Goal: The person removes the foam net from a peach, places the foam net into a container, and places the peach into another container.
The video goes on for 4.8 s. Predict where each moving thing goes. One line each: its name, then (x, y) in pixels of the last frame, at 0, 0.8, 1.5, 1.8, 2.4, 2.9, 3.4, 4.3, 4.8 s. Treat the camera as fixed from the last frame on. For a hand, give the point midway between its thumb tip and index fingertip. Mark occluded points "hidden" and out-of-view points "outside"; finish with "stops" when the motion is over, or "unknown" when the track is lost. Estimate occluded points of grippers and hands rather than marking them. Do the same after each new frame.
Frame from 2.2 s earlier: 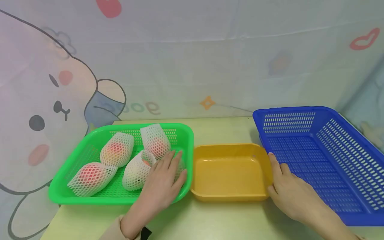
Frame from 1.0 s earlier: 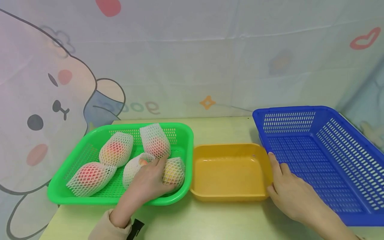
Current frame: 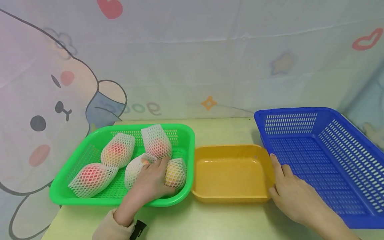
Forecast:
yellow-red peach: (173, 175) (173, 175) (172, 171) (172, 170) (172, 169) stops
white foam net: (174, 174) (174, 174) (173, 170) (173, 169) (173, 168) stops
left hand: (172, 171) (172, 170) (172, 165) (171, 165) (172, 164) (172, 163) (171, 163) stops

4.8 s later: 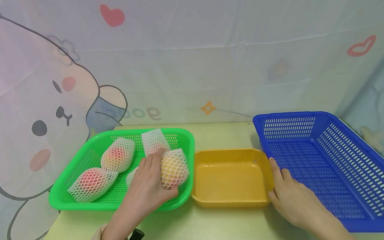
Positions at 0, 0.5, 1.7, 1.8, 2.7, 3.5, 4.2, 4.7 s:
yellow-red peach: (172, 171) (174, 171) (190, 176) (191, 176) (205, 178) (212, 181) (217, 186) (223, 191)
white foam net: (173, 169) (176, 169) (192, 174) (192, 174) (207, 177) (214, 179) (220, 185) (225, 191)
left hand: (170, 165) (173, 165) (188, 172) (188, 172) (203, 174) (210, 177) (215, 182) (219, 186)
right hand: (264, 170) (264, 170) (264, 169) (265, 170) (264, 169) (260, 170) (256, 173) (248, 182)

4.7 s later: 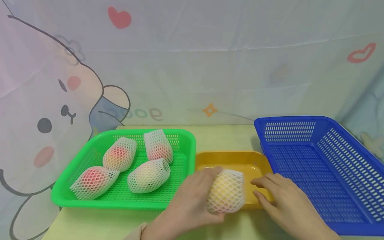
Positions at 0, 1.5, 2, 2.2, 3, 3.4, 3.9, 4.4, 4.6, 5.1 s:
yellow-red peach: (223, 192) (226, 197) (227, 198) (227, 198) (230, 203) (232, 204) (234, 203) (236, 202) (237, 202) (239, 200)
white foam net: (226, 191) (229, 196) (230, 198) (230, 199) (233, 203) (233, 204) (234, 204) (235, 202) stops
left hand: (220, 187) (223, 191) (224, 193) (225, 194) (230, 198) (231, 200) (231, 200) (230, 198) (229, 197) (227, 194)
right hand: (248, 184) (237, 192) (236, 195) (237, 196) (238, 200) (237, 203) (239, 202) (242, 198) (243, 198) (244, 194)

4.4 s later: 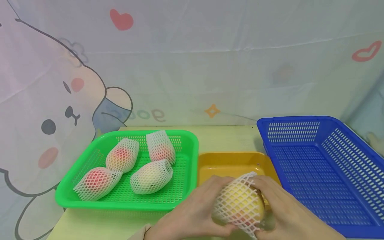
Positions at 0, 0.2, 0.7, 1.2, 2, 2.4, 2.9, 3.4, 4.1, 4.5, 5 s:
yellow-red peach: (239, 203) (240, 203) (242, 201) (250, 195) (253, 193) (254, 193) (256, 193) (259, 192) (262, 190) (264, 189) (266, 188)
white foam net: (238, 203) (238, 203) (237, 201) (241, 194) (242, 192) (242, 191) (242, 190) (241, 189) (239, 187) (238, 186) (237, 184)
left hand: (233, 199) (232, 198) (230, 195) (224, 189) (221, 189) (220, 187) (219, 186) (217, 184) (213, 181) (212, 180) (209, 179)
right hand: (245, 200) (246, 199) (247, 195) (253, 190) (254, 188) (255, 189) (256, 187) (255, 187) (255, 185) (255, 184) (260, 184)

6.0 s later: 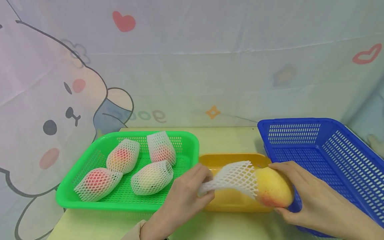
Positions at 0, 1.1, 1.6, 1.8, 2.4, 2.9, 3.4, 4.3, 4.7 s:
yellow-red peach: (272, 187) (280, 185) (284, 183) (286, 182) (297, 178) (307, 180) (309, 181) (308, 183) (307, 185)
white foam net: (233, 179) (227, 176) (219, 175) (218, 176) stops
left hand: (207, 182) (213, 180) (208, 178) (209, 178) (215, 176) (215, 175) (214, 172) (215, 176) (222, 181)
right hand: (265, 185) (273, 182) (277, 181) (278, 181) (289, 178) (297, 177) (299, 179) (298, 179) (297, 181)

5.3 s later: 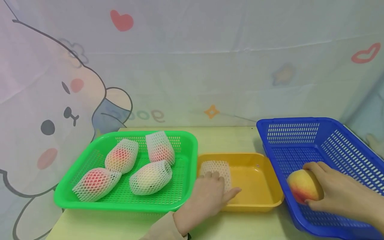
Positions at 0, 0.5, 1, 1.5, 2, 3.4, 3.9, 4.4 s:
yellow-red peach: (305, 187) (305, 189) (305, 193) (305, 195) (306, 197) (313, 208) stops
left hand: (224, 185) (226, 188) (225, 188) (225, 186) (225, 188) (229, 187) (230, 184) (229, 179)
right hand: (295, 182) (294, 184) (293, 187) (293, 188) (291, 188) (287, 175) (285, 173) (283, 168)

